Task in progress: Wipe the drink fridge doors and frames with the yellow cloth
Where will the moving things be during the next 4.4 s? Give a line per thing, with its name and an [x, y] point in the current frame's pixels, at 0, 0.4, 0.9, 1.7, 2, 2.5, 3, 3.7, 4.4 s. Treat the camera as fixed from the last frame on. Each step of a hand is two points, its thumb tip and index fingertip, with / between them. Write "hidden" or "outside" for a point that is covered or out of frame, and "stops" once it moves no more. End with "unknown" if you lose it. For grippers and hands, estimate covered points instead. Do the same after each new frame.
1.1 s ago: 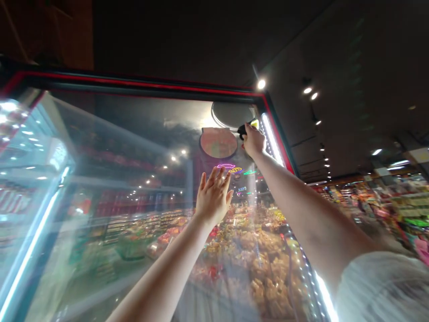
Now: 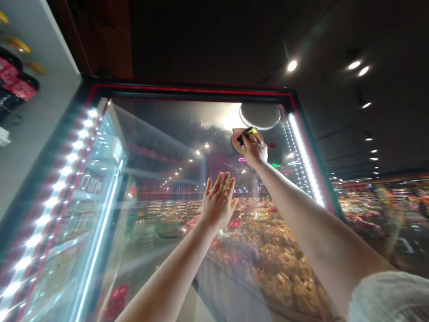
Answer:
yellow and black cloth: [247, 136] [250, 151] [240, 153] [202, 154] [203, 165] [188, 162] [168, 157] [101, 159] [99, 169]
left hand: [235, 198]/[236, 177] [208, 208]/[213, 189] [203, 212]/[207, 194] [177, 214]/[181, 197] [158, 217]/[163, 198] [144, 225]/[149, 203] [143, 227]/[148, 205] [102, 246]/[106, 215] [97, 246]/[98, 218]
right hand: [244, 148]/[242, 137] [244, 161]/[242, 149] [235, 160]/[235, 150] [199, 162]/[199, 153] [198, 171]/[197, 163] [180, 168]/[181, 160] [160, 164]/[160, 154] [101, 170]/[95, 160] [101, 180]/[91, 171]

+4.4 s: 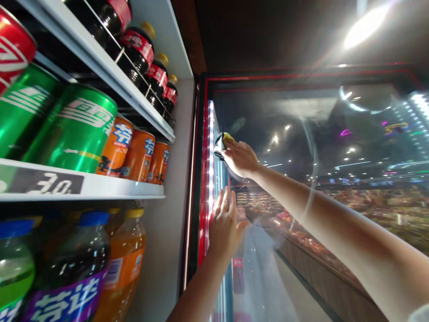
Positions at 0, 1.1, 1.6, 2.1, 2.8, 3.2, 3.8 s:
yellow and black cloth: [223, 144] [292, 138] [327, 144] [352, 139] [349, 130] [377, 139] [407, 127]
left hand: [242, 219]/[236, 191] [265, 196]/[262, 170] [296, 190]/[292, 166] [318, 188]/[316, 166] [351, 180]/[354, 157] [361, 181]/[361, 160] [387, 181]/[395, 158]
right hand: [227, 154]/[218, 147] [279, 151]/[277, 141] [316, 155]/[310, 142] [341, 150]/[335, 136] [353, 143]/[339, 133] [379, 150]/[367, 137] [403, 143]/[391, 130]

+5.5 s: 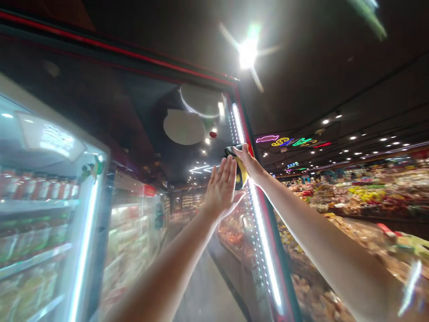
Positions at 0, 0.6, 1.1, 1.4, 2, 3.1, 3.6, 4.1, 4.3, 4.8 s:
yellow and black cloth: [235, 163] [230, 154] [208, 147] [220, 171] [193, 166] [125, 192] [111, 194] [36, 207] outside outside
left hand: [240, 189]/[236, 160] [236, 171]/[236, 155] [220, 166]/[219, 151] [223, 187]/[228, 171] [204, 184]/[205, 169] [144, 210]/[148, 189] [123, 212]/[131, 191] [50, 227]/[64, 202] [1, 215]/[14, 190] outside
right hand: [245, 142]/[227, 150] [255, 168]/[247, 168] [255, 184]/[243, 180] [252, 192]/[238, 186] [254, 197]/[240, 186] [192, 194]/[176, 180] [179, 199]/[169, 186] [127, 210]/[114, 196] [100, 220]/[87, 205] [79, 235]/[73, 217]

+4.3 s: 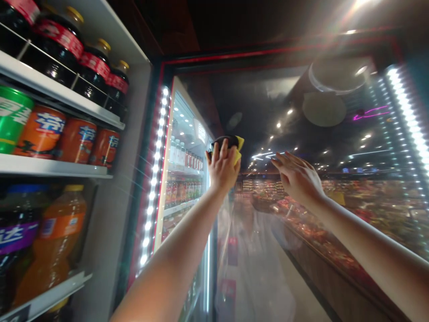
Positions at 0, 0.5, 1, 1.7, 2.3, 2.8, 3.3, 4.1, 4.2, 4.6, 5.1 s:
yellow and black cloth: [227, 148] [213, 152] [181, 158] [173, 180] [204, 162] [240, 158] [258, 160] [310, 152] [311, 162] [325, 145] [344, 144]
left hand: [237, 161]/[235, 149] [223, 166]/[222, 153] [194, 172]/[192, 159] [185, 194]/[183, 181] [219, 177]/[218, 162] [252, 173]/[254, 160] [268, 175]/[272, 163] [319, 169]/[322, 155] [319, 179]/[323, 165] [341, 165]/[343, 152] [360, 163]/[365, 148]
right hand: [283, 171]/[270, 162] [275, 178]/[264, 167] [274, 187]/[260, 172] [277, 191]/[263, 175] [278, 196]/[260, 180] [299, 188]/[283, 170] [328, 187]/[310, 169] [364, 185]/[344, 165] [370, 186]/[348, 165] [391, 187]/[369, 167] [410, 187]/[385, 168]

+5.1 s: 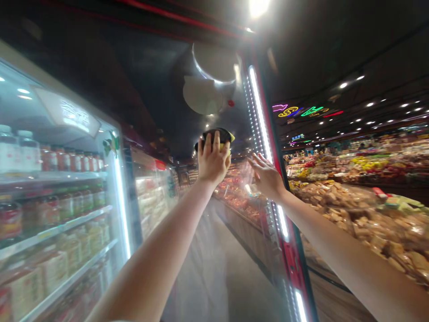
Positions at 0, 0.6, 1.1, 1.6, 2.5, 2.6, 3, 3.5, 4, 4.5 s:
yellow and black cloth: [216, 141] [241, 145] [247, 147] [248, 155] [216, 171] [222, 175] [192, 182] [179, 188] [144, 187] [114, 179]
left hand: [227, 158]/[230, 144] [245, 158]/[248, 147] [250, 167]/[256, 156] [256, 172]/[262, 159] [226, 187]/[230, 171] [229, 190]/[234, 175] [207, 197]/[209, 179] [187, 204]/[192, 186] [149, 209]/[156, 187] [122, 205]/[128, 182]
right hand: [257, 172]/[245, 160] [267, 170]/[257, 157] [279, 176]/[268, 169] [283, 181]/[269, 171] [264, 180]/[253, 170] [260, 180]/[249, 170] [246, 183]/[234, 171] [231, 189]/[220, 173] [201, 182]/[187, 164] [164, 190]/[148, 173]

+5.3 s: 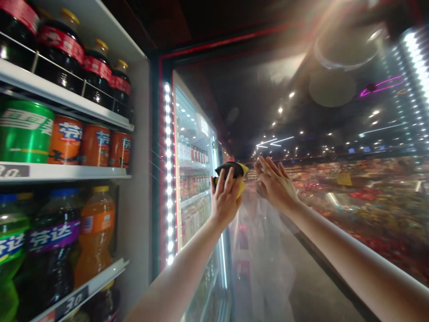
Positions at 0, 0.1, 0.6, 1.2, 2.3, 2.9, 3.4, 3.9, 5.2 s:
yellow and black cloth: [231, 174] [232, 167] [214, 165] [183, 167] [209, 198] [219, 185] [233, 179] [262, 182] [332, 171]
left hand: [236, 189]/[238, 172] [237, 183]/[240, 167] [219, 182]/[221, 166] [198, 182]/[194, 168] [216, 212]/[220, 196] [231, 199]/[231, 184] [246, 195]/[246, 178] [273, 199]/[278, 183] [340, 194]/[350, 176]
right hand: [262, 180]/[252, 164] [258, 178]/[250, 161] [239, 178]/[230, 161] [231, 185]/[221, 171] [240, 204]/[231, 192] [267, 200]/[251, 188] [288, 199]/[271, 188] [313, 198]/[295, 188] [382, 195]/[356, 180]

